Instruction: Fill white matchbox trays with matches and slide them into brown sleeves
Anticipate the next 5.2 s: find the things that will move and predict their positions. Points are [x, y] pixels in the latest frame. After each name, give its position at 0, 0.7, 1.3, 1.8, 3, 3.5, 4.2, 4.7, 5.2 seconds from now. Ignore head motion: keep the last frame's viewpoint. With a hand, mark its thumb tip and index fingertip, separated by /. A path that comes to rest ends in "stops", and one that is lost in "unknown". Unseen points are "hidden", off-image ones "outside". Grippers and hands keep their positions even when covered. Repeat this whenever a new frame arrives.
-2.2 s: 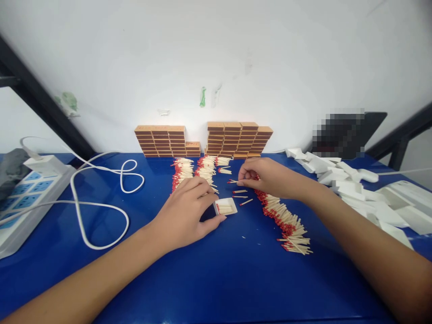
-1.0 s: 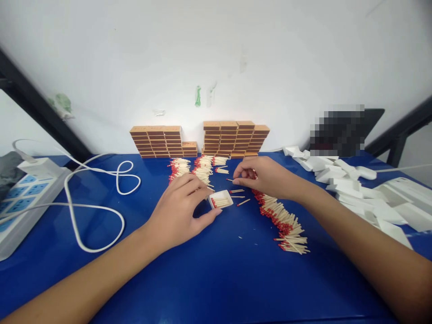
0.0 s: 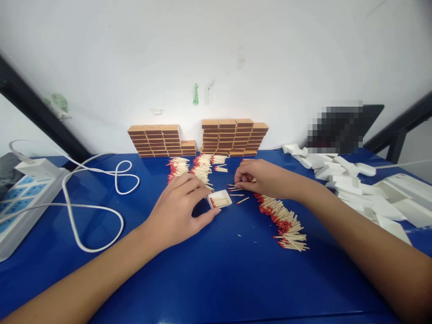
pinch of red-tipped matches: [232, 186] [220, 196] hidden hidden hidden hidden hidden hidden hidden
red-tipped match: [237, 195] [236, 195] [235, 194] [229, 189] hidden hidden hidden hidden hidden
pinch of red-tipped matches: [221, 170] [221, 170] [221, 170] [221, 170] [220, 170] [220, 172] [218, 191] hidden hidden
right hand: [238, 184]/[239, 187] [224, 192]/[229, 196] [237, 194]/[241, 192] [231, 187]/[236, 190] [222, 171]/[225, 174] [223, 172]/[226, 176] [222, 189]/[225, 193] [223, 198]/[226, 200] [230, 202]/[232, 205]

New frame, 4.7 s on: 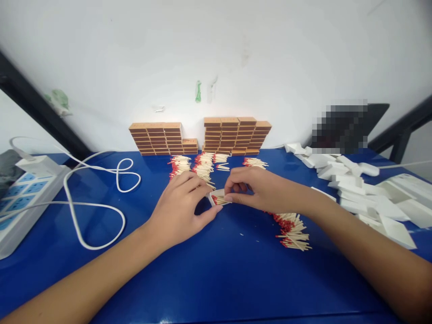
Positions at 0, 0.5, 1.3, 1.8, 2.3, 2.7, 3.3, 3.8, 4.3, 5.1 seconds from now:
red-tipped match: hidden hidden [223, 169] [221, 172] [222, 190] hidden hidden hidden hidden hidden
red-tipped match: hidden hidden hidden hidden [223, 167] [223, 167] [222, 170] [223, 190] hidden hidden
right hand: [226, 197]/[228, 199] [232, 201]/[234, 204] [229, 188]/[229, 193] [228, 172]/[230, 175] [228, 188]/[232, 192] [222, 188]/[226, 192] [227, 170]/[231, 175] [229, 185]/[234, 190] [223, 187]/[225, 190] [223, 166]/[224, 166]

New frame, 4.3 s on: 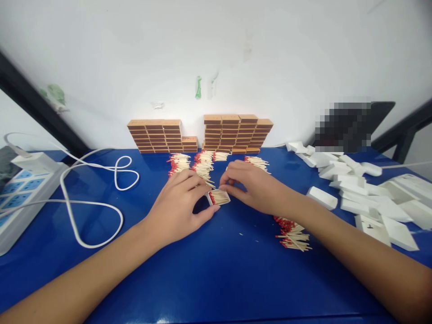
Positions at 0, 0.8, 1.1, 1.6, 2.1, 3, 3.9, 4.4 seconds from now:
red-tipped match: hidden hidden hidden hidden hidden hidden [224, 166] [217, 184]
left hand: [219, 204]/[215, 194] [220, 207]/[215, 198] [220, 207]/[216, 197] [220, 206]/[215, 195] [219, 205]/[215, 195] [221, 203]/[214, 196] [218, 201]/[213, 192] [216, 196]/[211, 185]
right hand: [222, 186]/[225, 189] [222, 164]/[224, 164] [224, 160]/[225, 163] [229, 164]/[231, 168] [228, 167]/[232, 171] [227, 162]/[227, 165] [226, 165]/[229, 168] [219, 184]/[222, 188]

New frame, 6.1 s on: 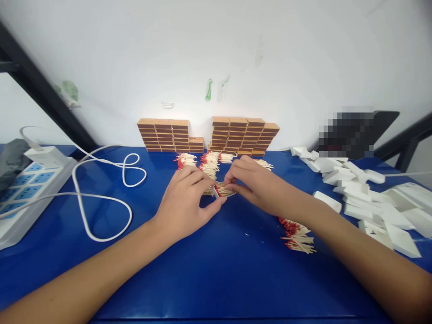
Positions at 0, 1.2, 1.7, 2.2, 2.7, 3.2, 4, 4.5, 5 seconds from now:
white matchbox tray: [224, 190] [226, 197] [227, 197] [226, 196] [225, 195] [221, 194] [228, 199] stops
red-tipped match: hidden hidden [226, 163] [229, 167] [232, 180] hidden hidden hidden hidden
red-tipped match: hidden hidden hidden hidden hidden hidden hidden [227, 164] [235, 173]
left hand: [225, 196]/[219, 187] [227, 203]/[222, 194] [227, 203]/[222, 194] [227, 202]/[220, 194] [225, 201]/[222, 191] [224, 200]/[221, 192] [227, 205]/[224, 195] stops
right hand: [227, 184]/[229, 191] [227, 183]/[230, 188] [228, 163]/[227, 166] [231, 166]/[234, 170] [231, 176]/[237, 183] [226, 196]/[231, 202] [228, 163]/[229, 167] [227, 164]/[231, 167] [233, 171]/[241, 175]

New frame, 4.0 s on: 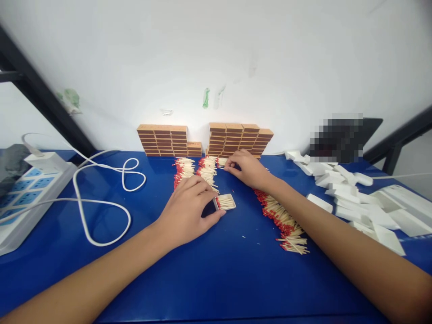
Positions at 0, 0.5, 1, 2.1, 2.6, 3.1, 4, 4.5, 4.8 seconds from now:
red-tipped match: hidden [224, 169] [232, 177] hidden hidden hidden hidden hidden hidden
right hand: [225, 168]/[227, 171] [225, 168]/[228, 171] [230, 175]/[238, 179] [231, 169]/[227, 166] [228, 169]/[224, 167] [227, 170]/[229, 174] [231, 171]/[230, 174] [226, 169]/[228, 172] [229, 171]/[232, 176]

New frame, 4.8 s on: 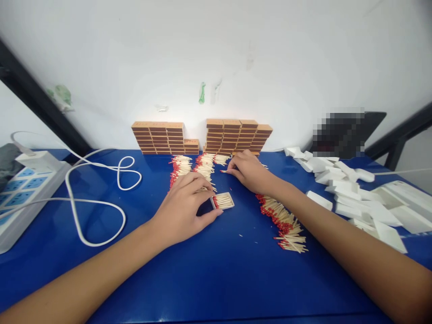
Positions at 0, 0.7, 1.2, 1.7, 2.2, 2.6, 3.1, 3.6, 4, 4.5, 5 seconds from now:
pinch of red-tipped matches: hidden hidden hidden hidden [221, 165] [221, 165] [221, 165] [223, 169] [229, 179] [222, 193] hidden
right hand: [227, 169]/[230, 174] [224, 191]/[226, 197] [224, 194]/[225, 197] [224, 164]/[225, 167] [227, 164]/[227, 168] [227, 164]/[229, 169] [225, 163]/[226, 166] [229, 166]/[231, 171] [234, 175]/[237, 179] [228, 191]/[233, 195] [227, 194]/[228, 198]

